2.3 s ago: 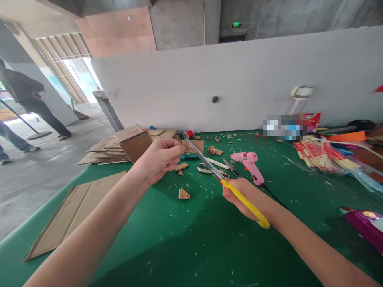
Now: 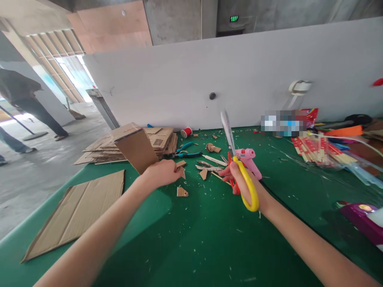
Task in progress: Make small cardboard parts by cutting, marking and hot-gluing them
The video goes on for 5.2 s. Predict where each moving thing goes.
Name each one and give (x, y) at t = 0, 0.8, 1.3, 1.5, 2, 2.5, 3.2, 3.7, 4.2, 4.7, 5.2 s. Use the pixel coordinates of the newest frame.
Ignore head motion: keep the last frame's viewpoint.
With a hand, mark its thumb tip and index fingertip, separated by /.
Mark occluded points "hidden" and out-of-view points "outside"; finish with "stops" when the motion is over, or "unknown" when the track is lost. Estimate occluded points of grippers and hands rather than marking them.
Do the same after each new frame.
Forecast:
scissors with yellow and red handles: (237, 163) (238, 164) (230, 169) (229, 170) (228, 170) (228, 171) (222, 176) (222, 177) (221, 177) (220, 179) (218, 179)
small cardboard piece: (203, 174) (193, 156) (192, 149) (192, 149) (196, 148) (190, 150) (190, 151) (190, 150) (191, 152) stops
left hand: (181, 169)/(172, 175) (192, 158)/(193, 157) (191, 155)/(191, 151) (194, 153)/(190, 148) (194, 161)/(195, 154) (191, 149)/(187, 147) (194, 150)/(194, 152) (193, 149)/(194, 153) (194, 150)/(195, 154) (194, 151)/(194, 155) (195, 152)/(194, 158)
right hand: (228, 163)/(224, 174) (233, 163)/(221, 174) (225, 170)/(213, 180) (223, 173)/(213, 174) (224, 172)/(213, 177) (223, 175)/(215, 180) (217, 187)/(217, 183) (216, 189)/(214, 183) (216, 189)/(214, 186) (214, 187)/(221, 195) (211, 188)/(227, 194)

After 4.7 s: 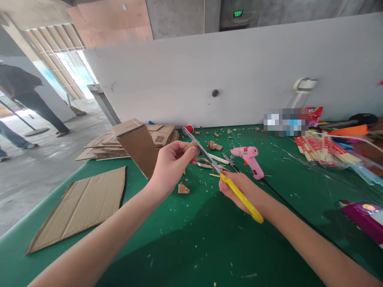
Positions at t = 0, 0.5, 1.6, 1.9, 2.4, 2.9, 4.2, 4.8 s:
scissors with yellow and red handles: (223, 176) (220, 176) (220, 168) (225, 168) stops
small cardboard piece: (193, 148) (193, 151) (181, 180) (183, 187) (183, 186) (184, 185) (186, 187) (186, 182)
left hand: (196, 147)/(197, 152) (197, 149)/(197, 155) (188, 185)/(185, 183) (188, 189)/(185, 190) (181, 189)/(183, 188) (185, 185)/(185, 179) (183, 187)/(186, 187) (190, 184)/(187, 185)
right hand: (216, 184)/(223, 192) (213, 185)/(229, 192) (228, 169)/(232, 168) (199, 202)/(194, 188) (189, 193)/(189, 192) (191, 191)/(187, 191) (193, 184)/(184, 183) (192, 186)/(187, 184)

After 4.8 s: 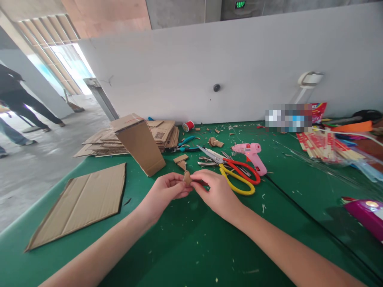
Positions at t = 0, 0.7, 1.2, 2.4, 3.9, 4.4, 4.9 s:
scissors with yellow and red handles: (227, 166) (225, 164) (232, 156) (218, 167) (219, 170) (220, 166) (210, 180)
small cardboard piece: (187, 179) (184, 174) (185, 148) (184, 142) (183, 145) (188, 144) (193, 142)
small cardboard piece with a hole: (187, 179) (184, 173) (187, 147) (185, 140) (183, 143) (187, 143) (194, 140)
left hand: (191, 181)/(189, 182) (185, 174)/(188, 179) (187, 146)/(190, 148) (189, 141)/(192, 143) (189, 141)/(190, 144) (190, 143)/(192, 146) (191, 145)/(192, 140)
right hand: (194, 182)/(188, 181) (243, 180)/(242, 179) (233, 172)/(237, 168) (215, 179)/(224, 174) (214, 182)/(227, 177) (214, 175)/(227, 176) (217, 183)/(216, 173)

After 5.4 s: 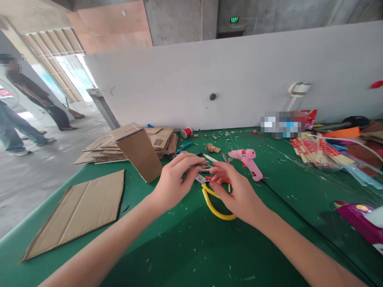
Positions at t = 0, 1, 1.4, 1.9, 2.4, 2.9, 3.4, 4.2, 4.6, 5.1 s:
scissors with yellow and red handles: (209, 188) (209, 188) (209, 188) (207, 187) (187, 194) stops
small cardboard piece: (200, 164) (208, 182) (209, 185) (195, 190) (195, 186) (194, 187) (203, 185) stops
small cardboard piece with a hole: (196, 162) (209, 183) hidden hidden hidden hidden (203, 185) stops
left hand: (197, 168)/(205, 162) (209, 187)/(213, 181) (205, 188)/(210, 187) (193, 193)/(196, 193) (193, 189)/(193, 190) (195, 192)/(193, 193) (203, 188)/(201, 190) (204, 191)/(202, 192) stops
right hand: (212, 183)/(210, 164) (211, 183)/(209, 184) (216, 186)/(207, 185) (212, 197)/(211, 188) (196, 203)/(193, 193) (228, 179)/(233, 188) (263, 147)/(261, 150) (254, 155)/(254, 156) (256, 156)/(256, 154) (268, 132)/(267, 138)

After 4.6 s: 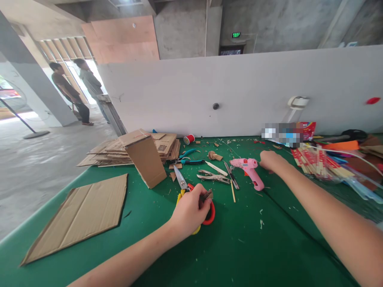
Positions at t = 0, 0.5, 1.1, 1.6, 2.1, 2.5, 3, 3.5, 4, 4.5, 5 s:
small cardboard piece: (207, 195) (206, 195) (203, 172) (211, 160) (207, 164) (208, 166) (207, 170) (206, 170) (209, 170) (206, 169) (205, 167)
small cardboard piece with a hole: (207, 195) (206, 195) (203, 172) (211, 160) (207, 164) (208, 166) (208, 168) (206, 168) (209, 170) (206, 169) (205, 167)
left hand: (208, 200)/(206, 200) (208, 199)/(205, 199) (206, 175)/(198, 179) (200, 164)/(210, 160) (197, 168)/(206, 165) (197, 170)/(206, 165) (205, 176)/(212, 173) (208, 180)/(209, 181) (208, 171)/(204, 169) (207, 166)/(199, 168) (205, 165)/(197, 167)
right hand: (257, 166)/(257, 163) (270, 143)/(269, 149) (261, 132)/(261, 139) (238, 142)/(231, 148) (221, 161)/(213, 159) (218, 163)/(217, 168) (211, 177)/(210, 168) (210, 175)/(206, 168) (207, 170)/(212, 178) (203, 169)/(208, 173) (206, 167)/(205, 172)

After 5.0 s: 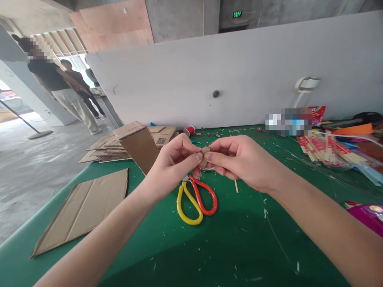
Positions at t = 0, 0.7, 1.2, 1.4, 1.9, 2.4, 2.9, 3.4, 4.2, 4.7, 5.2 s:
small cardboard piece: (204, 157) (204, 157) (206, 153) (207, 154) (215, 160) (204, 152) (191, 162) (194, 165) (201, 170) stops
small cardboard piece with a hole: (204, 157) (204, 157) (206, 153) (207, 154) (215, 158) (204, 152) hidden hidden hidden hidden hidden
left hand: (203, 155)/(194, 157) (204, 156)/(195, 159) (205, 157)/(206, 148) (207, 157)/(208, 149) (215, 164)/(218, 154) (206, 151)/(209, 146) (193, 159)/(191, 158) (197, 162)/(194, 161) (204, 166)/(199, 165) (203, 165)/(199, 165) (205, 168)/(205, 167)
right hand: (204, 156)/(204, 163) (203, 159)/(203, 161) (213, 150)/(202, 152) (214, 149)/(206, 155) (217, 151)/(212, 153) (273, 116)/(265, 112) (233, 183)/(231, 187) (223, 172)/(223, 169) (233, 179)/(229, 176) (239, 179)/(232, 178) (249, 186)/(242, 185)

